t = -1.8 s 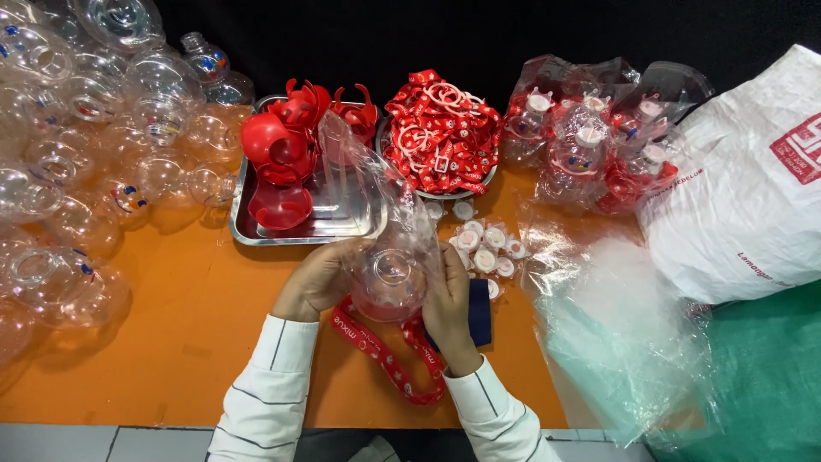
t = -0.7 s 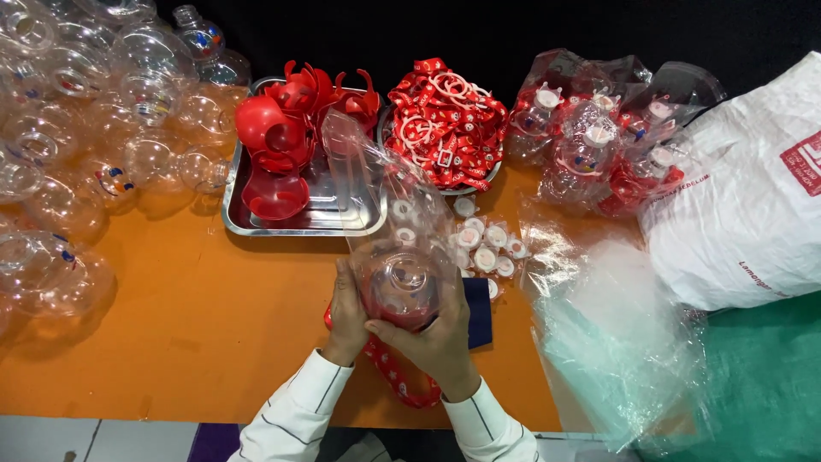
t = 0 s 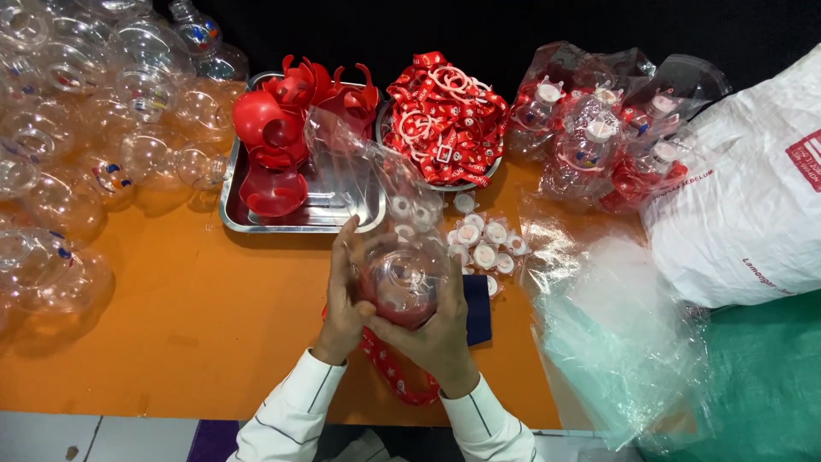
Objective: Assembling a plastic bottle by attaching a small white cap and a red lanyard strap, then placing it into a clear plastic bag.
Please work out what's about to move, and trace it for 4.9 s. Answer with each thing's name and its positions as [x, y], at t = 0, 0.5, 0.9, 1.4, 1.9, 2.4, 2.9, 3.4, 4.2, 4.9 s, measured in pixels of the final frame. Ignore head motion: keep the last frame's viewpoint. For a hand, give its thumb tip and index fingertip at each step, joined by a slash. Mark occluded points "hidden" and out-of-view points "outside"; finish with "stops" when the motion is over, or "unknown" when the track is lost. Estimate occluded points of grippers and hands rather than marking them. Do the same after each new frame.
clear plastic bag: [382, 208] [370, 207] [370, 209] [379, 205] [394, 206] [383, 213] [381, 213] [390, 225] [384, 225] [394, 231]
left hand: [369, 319]/[354, 215] [400, 320]/[355, 213] [394, 322]/[375, 224] [409, 317]/[370, 219] [404, 326]/[369, 225] [394, 332]/[354, 227] [403, 314]/[348, 224] [417, 317]/[368, 232] [416, 314]/[351, 239] [415, 315]/[347, 242]
right hand: [359, 316]/[423, 246] [400, 331]/[459, 249] [391, 322]/[443, 256] [407, 325]/[452, 260] [403, 321]/[443, 266] [410, 312]/[445, 262] [429, 302]/[444, 272] [437, 295]/[436, 287] [435, 296]/[426, 301] [430, 293]/[422, 300]

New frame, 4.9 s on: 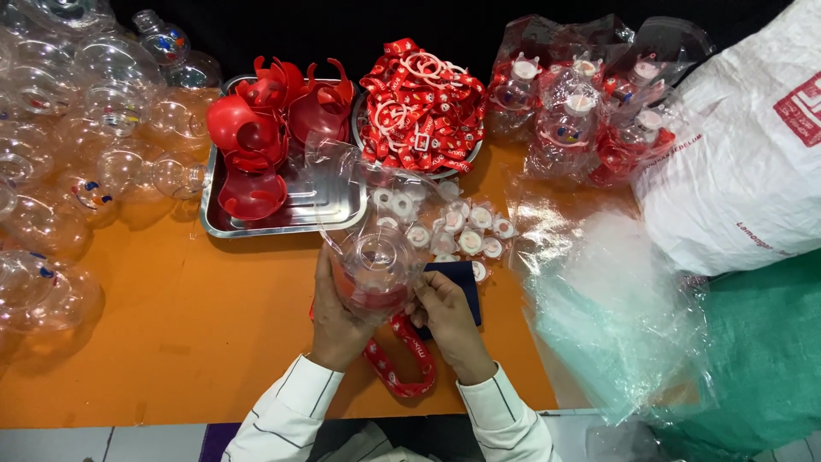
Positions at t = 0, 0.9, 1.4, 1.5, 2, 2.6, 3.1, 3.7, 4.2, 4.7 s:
clear bottle with red base and lanyard: [377, 267] [373, 264] [365, 262] [367, 262] [373, 262] [376, 259] [376, 258] [380, 263] [394, 257] [383, 259]
clear plastic bag: [375, 222] [380, 241] [370, 257] [373, 258] [389, 253] [381, 251] [383, 251] [385, 257] [400, 254] [389, 256]
left hand: [401, 304]/[327, 238] [365, 306]/[356, 315] [322, 242]/[339, 271] [330, 236]/[346, 266] [348, 249]/[352, 247] [346, 257]/[352, 259] [340, 264]/[344, 267] [346, 268]/[345, 272] [350, 272]/[349, 264] [344, 272]/[338, 272]
right hand: [417, 282]/[410, 290] [407, 289]/[404, 283] [411, 264]/[401, 276] [408, 259]/[401, 272] [392, 247]/[393, 254] [396, 255]/[389, 260] [400, 260]/[395, 267] [404, 257]/[398, 259] [408, 276]/[411, 274] [410, 285]/[405, 276]

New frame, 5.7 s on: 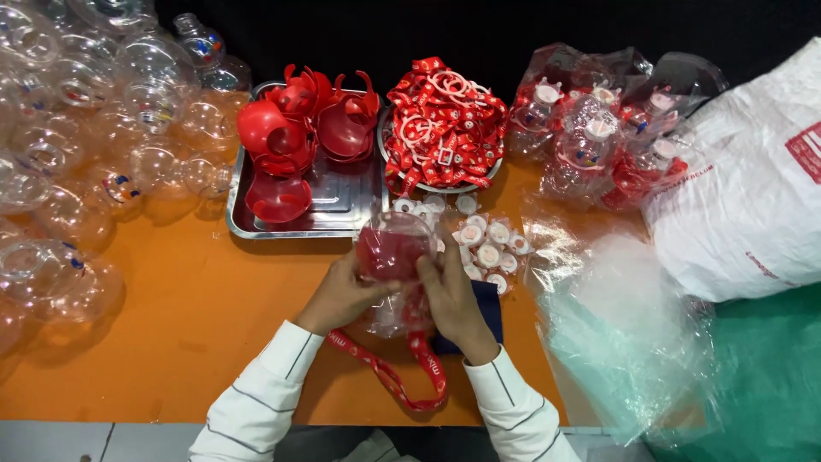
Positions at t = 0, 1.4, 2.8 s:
clear bottle with red base and lanyard: [395, 267] [393, 303] [389, 284]
left hand: [406, 289]/[392, 259] [357, 270]/[363, 260] [387, 223]/[388, 223]
right hand: [423, 258]/[435, 222] [433, 286]/[424, 256] [403, 229]/[406, 211]

